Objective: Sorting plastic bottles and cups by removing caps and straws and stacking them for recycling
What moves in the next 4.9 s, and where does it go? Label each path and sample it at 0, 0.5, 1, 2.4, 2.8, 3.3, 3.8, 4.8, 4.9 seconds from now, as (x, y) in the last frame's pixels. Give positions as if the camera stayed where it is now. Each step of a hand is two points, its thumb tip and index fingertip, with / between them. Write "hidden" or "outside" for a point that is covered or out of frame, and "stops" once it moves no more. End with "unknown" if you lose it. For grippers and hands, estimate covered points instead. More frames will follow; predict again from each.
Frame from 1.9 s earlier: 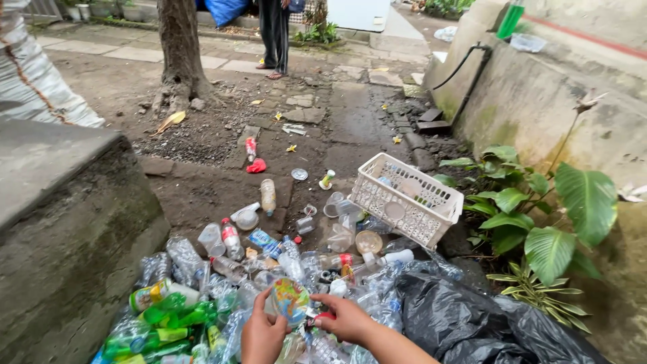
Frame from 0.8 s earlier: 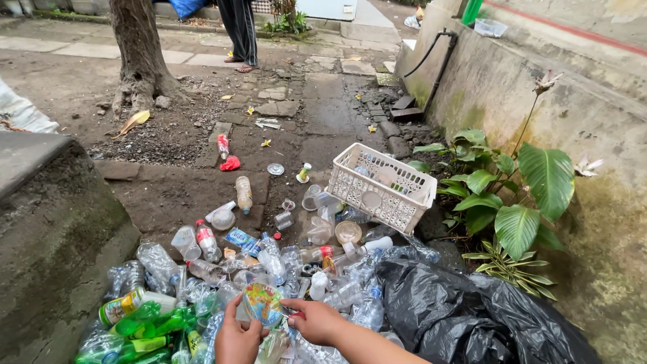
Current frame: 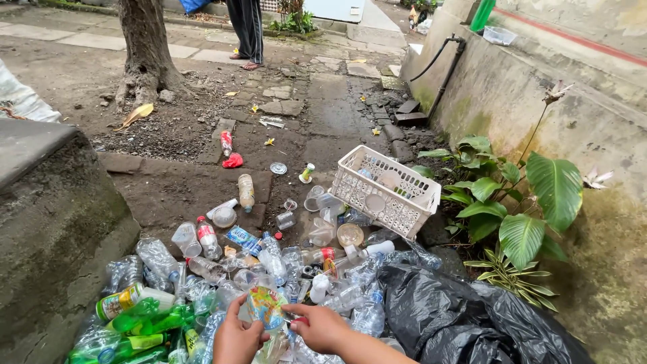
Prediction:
left hand: (256, 327)/(248, 298) (255, 322)/(237, 309) (257, 323)/(231, 300) (256, 326)/(237, 300) (257, 325)/(239, 293) (257, 325)/(241, 292) (259, 327)/(243, 295) (257, 324)/(238, 295) (257, 324)/(238, 296)

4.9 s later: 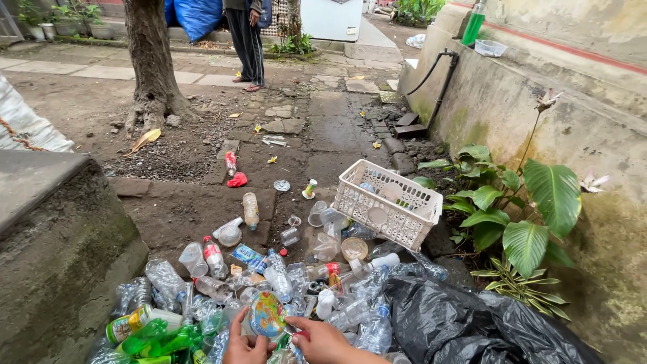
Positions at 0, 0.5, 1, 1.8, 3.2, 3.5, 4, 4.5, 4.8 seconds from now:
red utility knife: (299, 333) (299, 332) (295, 329) (302, 332) (283, 336) (281, 338) (284, 338) stops
left hand: (261, 339)/(242, 311) (262, 339)/(243, 311) (261, 337)/(241, 314) (259, 337)/(240, 312) (261, 339)/(241, 338) (257, 341)/(236, 335) stops
right hand: (297, 340)/(288, 323) (299, 338)/(288, 324) (300, 336)/(288, 325) (300, 336)/(289, 314) (289, 342)/(280, 325) (286, 345)/(276, 330) (287, 343)/(277, 322) (290, 344)/(279, 330) (290, 341)/(279, 328)

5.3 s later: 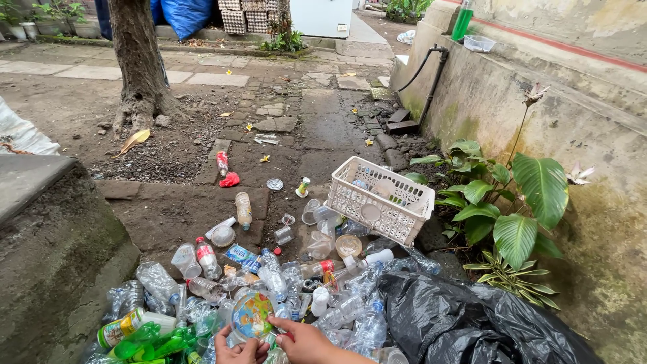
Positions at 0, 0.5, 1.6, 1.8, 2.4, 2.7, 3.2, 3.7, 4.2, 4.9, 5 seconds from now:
colorful printed film lid: (254, 314) (254, 314) (260, 307) (261, 307) (254, 316) (256, 311) (257, 309) (262, 313) (259, 312) (269, 306) (261, 312)
right hand: (282, 340)/(271, 323) (285, 335)/(273, 324) (282, 335)/(273, 320) (282, 338)/(272, 320) (278, 345)/(267, 331) (284, 336)/(271, 323) (283, 334)/(272, 312) (289, 332)/(278, 319) (285, 336)/(273, 314) (289, 331)/(278, 308) (288, 333)/(278, 306)

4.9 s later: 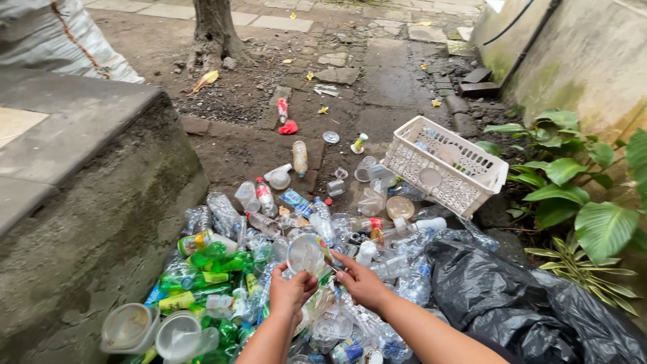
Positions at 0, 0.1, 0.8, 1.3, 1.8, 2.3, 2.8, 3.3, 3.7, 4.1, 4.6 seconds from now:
clear plastic cup: (306, 257) (308, 258) (309, 258) (312, 259) (311, 257) (311, 258) (307, 258) (311, 255) (320, 262) stops
red utility knife: (337, 270) (338, 271) (340, 269) (340, 266) (341, 268) (340, 268) (392, 244) (415, 267) outside outside outside
colorful printed film lid: (322, 251) (315, 255) (322, 251) (327, 255) (328, 253) (315, 255) (368, 229) (376, 218) (519, 317) outside hidden
thin strip of printed film: hidden hidden hidden hidden hidden hidden hidden (316, 245) (329, 253) stops
left hand: (305, 275)/(290, 264) (307, 274)/(292, 263) (305, 277)/(293, 265) (307, 277)/(296, 265) (306, 273)/(296, 264) (307, 272)/(297, 263) (300, 273)/(288, 262) (302, 272)/(291, 259) (310, 275)/(300, 264) (313, 276)/(304, 266) (315, 277)/(306, 265)
right hand: (340, 277)/(331, 254) (340, 278)/(332, 252) (342, 272)/(331, 258) (345, 273)/(333, 258) (342, 272)/(330, 246) (345, 273)/(332, 257) (388, 239)/(380, 222) (400, 231)/(391, 215) (564, 345)/(541, 321) outside outside

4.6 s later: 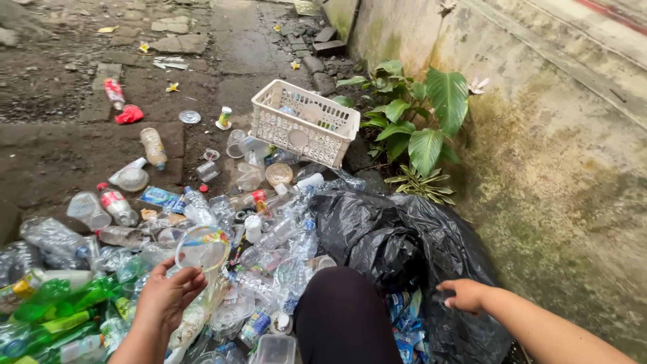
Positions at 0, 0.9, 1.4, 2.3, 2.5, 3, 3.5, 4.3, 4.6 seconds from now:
clear plastic cup: (202, 252) (198, 243) (199, 245) (201, 250) (201, 251) (203, 258) (201, 250) (195, 258) (189, 262)
red utility knife: (448, 300) (234, 247) (236, 244) (235, 244) (234, 245) (230, 253) (229, 253) (225, 261) (274, 216)
thin strip of printed film: (207, 239) (198, 232) (198, 236) (204, 243) (214, 236) (205, 243) (205, 239) (201, 253) (255, 201)
left hand: (192, 271)/(181, 262) (193, 265)/(175, 249) (193, 266)/(177, 251) (189, 271)/(183, 257) (189, 271)/(182, 258) (189, 276)/(183, 265) (198, 261)/(179, 258) (192, 275)/(170, 264) (186, 277)/(166, 266)
right hand: (451, 306)/(438, 293) (229, 252)/(215, 229) (231, 250)/(215, 230) (233, 249)/(217, 239) (234, 253)/(217, 235) (234, 257)/(221, 247) (228, 258)/(220, 245) (228, 266)/(216, 256) (270, 213)/(261, 200)

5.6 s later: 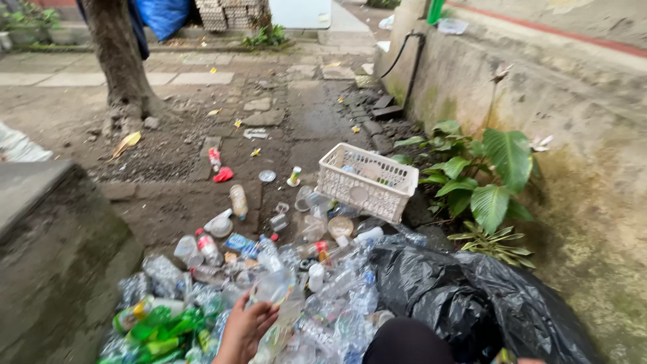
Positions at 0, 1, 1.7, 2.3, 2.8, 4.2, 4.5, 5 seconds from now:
clear plastic cup: (272, 289) (291, 280) (295, 284) (273, 290) (288, 297) (279, 316) (280, 312) (286, 301)
red utility knife: hidden (349, 292) (337, 294) (318, 310) (327, 292) (291, 295) (294, 291) (315, 273)
left hand: (264, 305)/(255, 292) (277, 293)/(268, 275) (284, 310)/(269, 282) (297, 311)/(249, 285) (301, 329)/(271, 289) (299, 344)/(271, 305) (297, 342)/(272, 307) (296, 333)/(269, 306)
right hand: (513, 355)/(508, 345) (325, 270)/(326, 276) (319, 276)/(319, 276) (298, 286)/(299, 288) (302, 284)/(305, 284) (287, 312)/(292, 311) (290, 307)/(294, 307) (300, 286)/(306, 288)

